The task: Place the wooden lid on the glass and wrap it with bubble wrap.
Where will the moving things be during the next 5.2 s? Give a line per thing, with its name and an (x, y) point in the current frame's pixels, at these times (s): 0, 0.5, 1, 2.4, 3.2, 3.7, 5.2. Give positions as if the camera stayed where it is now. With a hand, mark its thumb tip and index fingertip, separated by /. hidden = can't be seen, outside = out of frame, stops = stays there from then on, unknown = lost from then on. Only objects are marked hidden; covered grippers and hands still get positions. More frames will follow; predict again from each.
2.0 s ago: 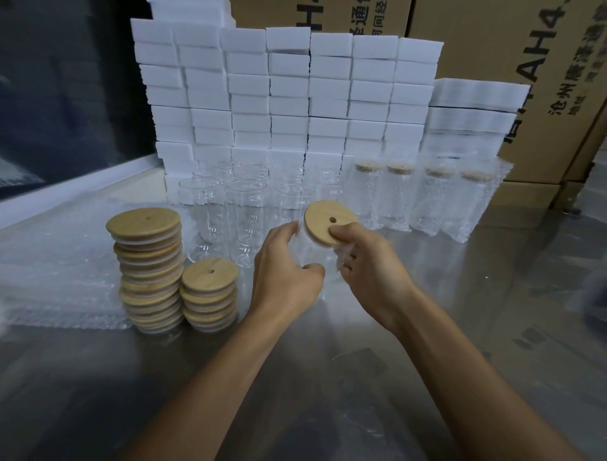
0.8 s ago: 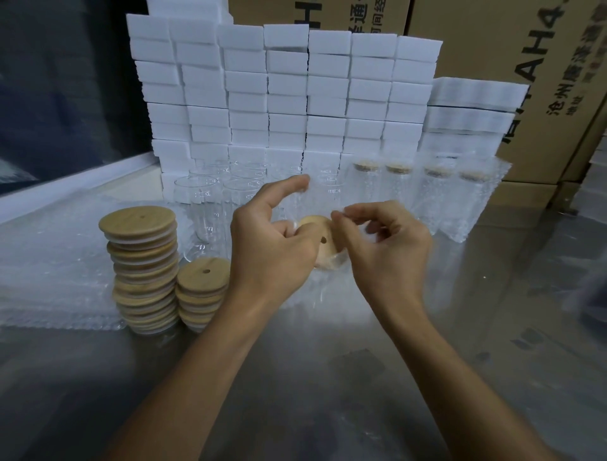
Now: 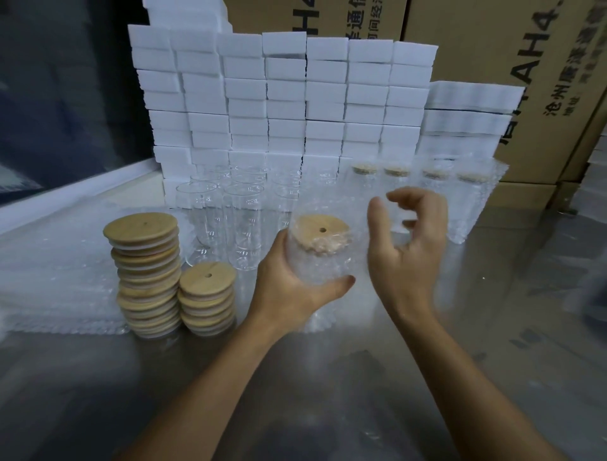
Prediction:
round wooden lid: (322, 233) (343, 238) (351, 237) (318, 197) (480, 202) (493, 191) (489, 185)
clear drinking glass: (319, 266) (326, 275) (332, 270) (319, 245) (471, 234) (482, 219) (479, 214)
bubble wrap bag: (324, 261) (328, 270) (342, 261) (321, 233) (474, 218) (484, 207) (482, 203)
left hand: (354, 280)/(319, 235) (371, 299)/(328, 226) (357, 303)/(323, 224) (342, 286)/(314, 252) (341, 293)/(330, 284) stops
right hand: (379, 198)/(384, 200) (367, 197)/(380, 239) (416, 173)/(402, 220) (320, 277)/(305, 279) (442, 245)/(483, 247) (455, 228)/(492, 235) (458, 229)/(509, 233)

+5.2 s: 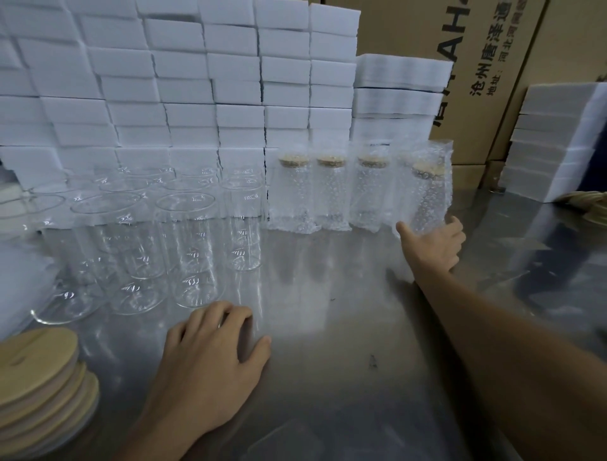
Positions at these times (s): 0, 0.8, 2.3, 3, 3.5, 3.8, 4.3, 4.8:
clear drinking glass: (192, 250) (192, 250) (202, 289) (201, 299) (200, 306) (197, 299) (208, 306) (219, 310)
round wooden lid: (27, 364) (27, 364) (27, 364) (17, 366) (90, 228) (200, 205) (205, 216) (223, 223)
left hand: (269, 331)/(256, 313) (225, 314)/(178, 283) (242, 314)/(180, 276) unknown
right hand: (402, 222)/(453, 221) (231, 264)/(249, 254) (183, 189)/(187, 249) outside (22, 257)/(64, 234) (166, 208)/(179, 214) (191, 203)/(176, 208) (205, 212)/(190, 219)

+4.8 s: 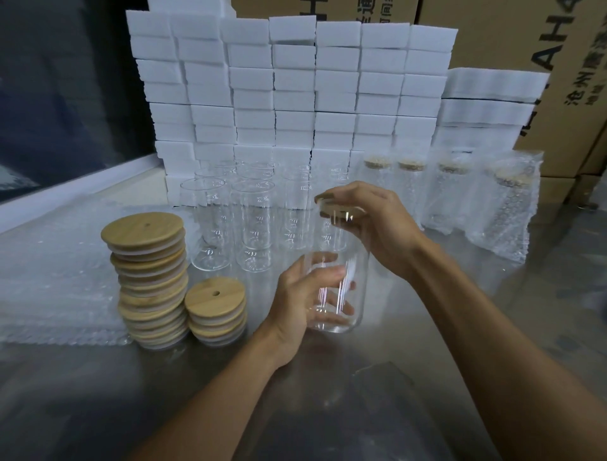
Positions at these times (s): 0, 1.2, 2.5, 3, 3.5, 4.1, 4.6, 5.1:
clear drinking glass: (337, 271) (332, 258) (358, 259) (358, 258) (352, 252) (364, 252) stops
round wooden lid: (341, 207) (333, 208) (361, 211) (361, 211) (353, 204) stops
bubble wrap bag: hidden hidden hidden hidden (145, 207) (235, 77) (269, 263) (314, 294)
left hand: (343, 274)/(343, 261) (356, 274)/(306, 238) (276, 166)/(265, 179) (159, 218)/(149, 219) (135, 224)/(130, 232) (228, 132)/(234, 94) (346, 288)/(338, 261) (323, 264)/(322, 269)
right hand: (335, 197)/(325, 201) (297, 212)/(323, 190) (321, 282)/(347, 251) (320, 282)/(347, 252) (333, 271)/(352, 242) (365, 252)/(375, 239) (345, 251)/(339, 261) (329, 270)/(321, 291)

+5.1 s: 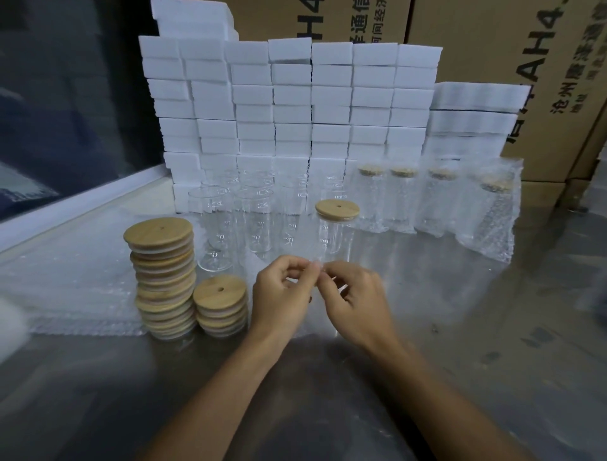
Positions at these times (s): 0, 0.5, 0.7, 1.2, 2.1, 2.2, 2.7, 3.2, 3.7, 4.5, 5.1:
clear drinking glass: (335, 240) (335, 240) (335, 240) (335, 240) (335, 240) (335, 240) (335, 240) (394, 214) (402, 211) (394, 221) (379, 232)
round wooden lid: (338, 209) (338, 209) (338, 209) (338, 209) (338, 209) (338, 209) (338, 209) (425, 187) (434, 213) (441, 198) (427, 208)
bubble wrap bag: (308, 290) (309, 294) (312, 299) (304, 312) (307, 311) (308, 311) (316, 308) (317, 275) (280, 282) (290, 262) (292, 262)
left hand: (316, 263)/(315, 268) (305, 289)/(307, 267) (314, 275)/(315, 276) (315, 275)/(308, 285) (311, 267)/(303, 286) (308, 271)/(298, 281) (293, 278)/(317, 274) (324, 292)/(317, 259) (344, 278)/(346, 256) (320, 298)/(320, 240) (323, 297)/(319, 238)
right hand: (321, 267)/(315, 287) (318, 267)/(364, 234) (318, 276)/(343, 247) (317, 275)/(355, 246) (340, 271)/(342, 279) (342, 271)/(344, 278) (341, 268)/(363, 236) (363, 232)/(372, 230) (393, 210)/(345, 225) (393, 208)/(353, 217) (356, 228)/(343, 229)

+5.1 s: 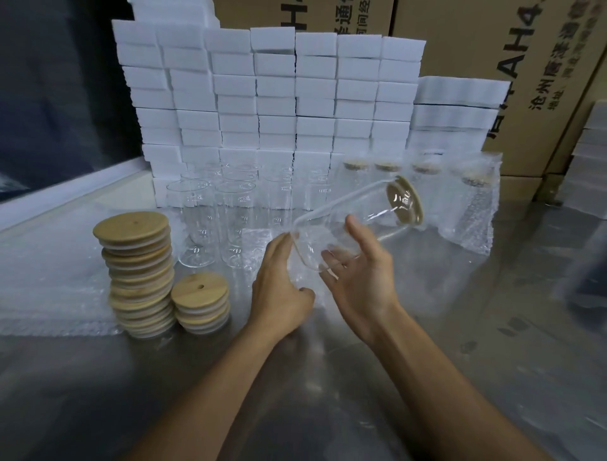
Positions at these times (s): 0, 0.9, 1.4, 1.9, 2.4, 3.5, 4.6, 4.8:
clear drinking glass: (353, 223) (323, 242) (311, 251) (314, 261) (329, 272) (306, 260) (322, 261) (320, 264)
round wooden lid: (405, 201) (355, 212) (333, 232) (320, 227) (316, 247) (315, 226) (356, 250) (348, 250)
bubble wrap bag: (275, 257) (301, 259) (303, 255) (324, 273) (330, 246) (311, 250) (327, 259) (327, 254)
left hand: (306, 291)/(302, 232) (297, 285)/(290, 231) (304, 273)/(292, 215) (307, 257)/(300, 192) (309, 252)/(322, 189) (340, 273)/(299, 209) (318, 298)/(311, 221) (325, 304)/(313, 224)
right hand: (337, 222)/(325, 222) (348, 226)/(307, 223) (327, 239)/(313, 233) (315, 232)/(329, 212) (331, 227)/(355, 206) (332, 220)/(332, 232) (349, 225)/(340, 229) (358, 220)/(349, 243)

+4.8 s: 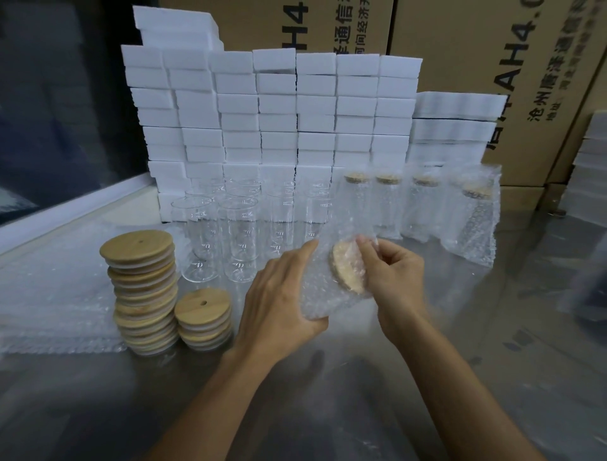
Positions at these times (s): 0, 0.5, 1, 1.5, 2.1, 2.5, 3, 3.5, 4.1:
clear drinking glass: (321, 280) (294, 262) (291, 267) (389, 249) (422, 224) (425, 221) (431, 220) (423, 220) (423, 220)
round wooden lid: (348, 266) (291, 222) (289, 227) (395, 214) (427, 191) (431, 189) (435, 188) (428, 188) (428, 188)
bubble wrap bag: (327, 271) (295, 252) (292, 256) (390, 235) (423, 215) (426, 212) (432, 212) (424, 211) (424, 211)
left hand: (326, 320)/(314, 239) (334, 280)/(279, 234) (328, 278)/(269, 234) (314, 301)/(305, 288) (324, 303)/(319, 302) (324, 307)/(319, 306) (319, 305)/(318, 295) (288, 285)/(241, 252) (273, 275)/(225, 254)
right hand: (358, 235)/(350, 258) (335, 280)/(326, 258) (280, 320)/(299, 281) (359, 272)/(396, 262) (400, 238)/(438, 236) (409, 235)/(442, 233) (424, 239)/(443, 238) (342, 254)/(346, 252) (265, 243)/(270, 238)

